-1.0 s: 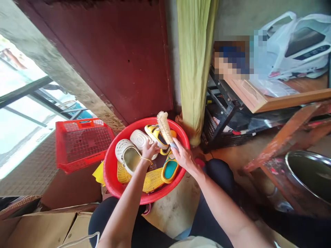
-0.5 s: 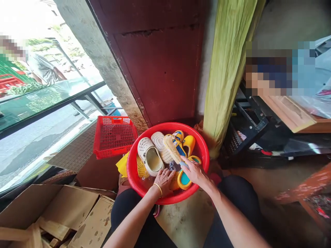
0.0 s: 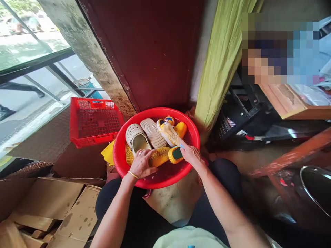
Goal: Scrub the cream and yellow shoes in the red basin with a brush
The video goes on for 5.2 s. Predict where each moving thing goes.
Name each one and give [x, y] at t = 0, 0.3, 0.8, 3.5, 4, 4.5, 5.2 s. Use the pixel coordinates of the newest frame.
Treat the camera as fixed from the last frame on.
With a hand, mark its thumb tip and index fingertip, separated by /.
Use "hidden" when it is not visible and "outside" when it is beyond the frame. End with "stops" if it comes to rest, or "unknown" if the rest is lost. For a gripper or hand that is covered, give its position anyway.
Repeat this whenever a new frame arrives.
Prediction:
long-handled scrub brush: [173, 135] [172, 132] [170, 131] [136, 163] [166, 136] [167, 134] [181, 129]
plain yellow clog: [158, 157] [152, 148] [159, 148] hidden [150, 147] [153, 151] [163, 161]
left hand: [156, 167]/[156, 151] [152, 160]/[147, 146] [159, 157]/[151, 143] unknown
right hand: [183, 149]/[181, 138] [179, 147]/[178, 138] [177, 148]/[175, 136] [166, 163]/[154, 159] [174, 152]/[170, 141] [174, 150]/[171, 141] [176, 146]/[177, 142]

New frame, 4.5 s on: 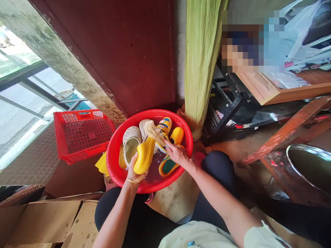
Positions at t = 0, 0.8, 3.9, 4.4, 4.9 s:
long-handled scrub brush: [158, 136] [171, 129] [156, 146] [160, 162] hidden
plain yellow clog: [144, 155] [154, 164] [134, 148] [124, 150] [136, 153]
left hand: [139, 154]/[146, 153] [145, 156]/[150, 150] [136, 148]/[129, 144] [117, 148]/[127, 142] [127, 148]/[135, 146]
right hand: [166, 150]/[162, 142] [169, 146]/[169, 142] [171, 157]/[163, 148] [175, 168]/[166, 164] unknown

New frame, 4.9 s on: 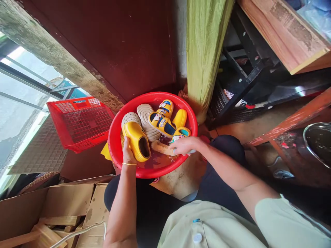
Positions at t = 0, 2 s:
left hand: [126, 136]/[135, 134] [135, 137]/[132, 132]

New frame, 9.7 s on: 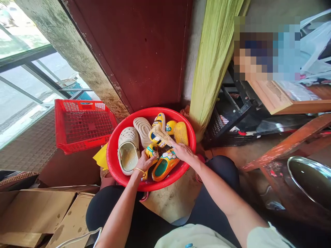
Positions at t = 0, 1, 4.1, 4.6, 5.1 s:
long-handled scrub brush: [164, 138] [159, 136] [161, 153] [160, 152] [151, 137]
yellow sandal with teal insole: hidden [150, 156] [133, 143] [137, 145] [149, 152]
right hand: [174, 150]/[168, 142] [168, 151]/[164, 140] [174, 159]/[165, 156] [174, 158]/[166, 151] [164, 151]/[160, 141]

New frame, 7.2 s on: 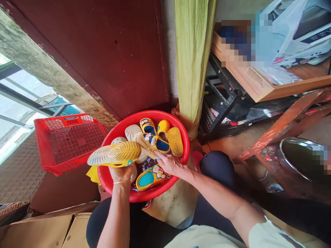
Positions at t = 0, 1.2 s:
long-handled scrub brush: [148, 147] [165, 137]
yellow sandal with teal insole: [115, 154] [150, 134]
cream perforated clog: [121, 145] [122, 160]
left hand: [114, 156]/[118, 150] [128, 154]/[126, 156]
right hand: [159, 160]/[154, 151] [172, 149]/[170, 137]

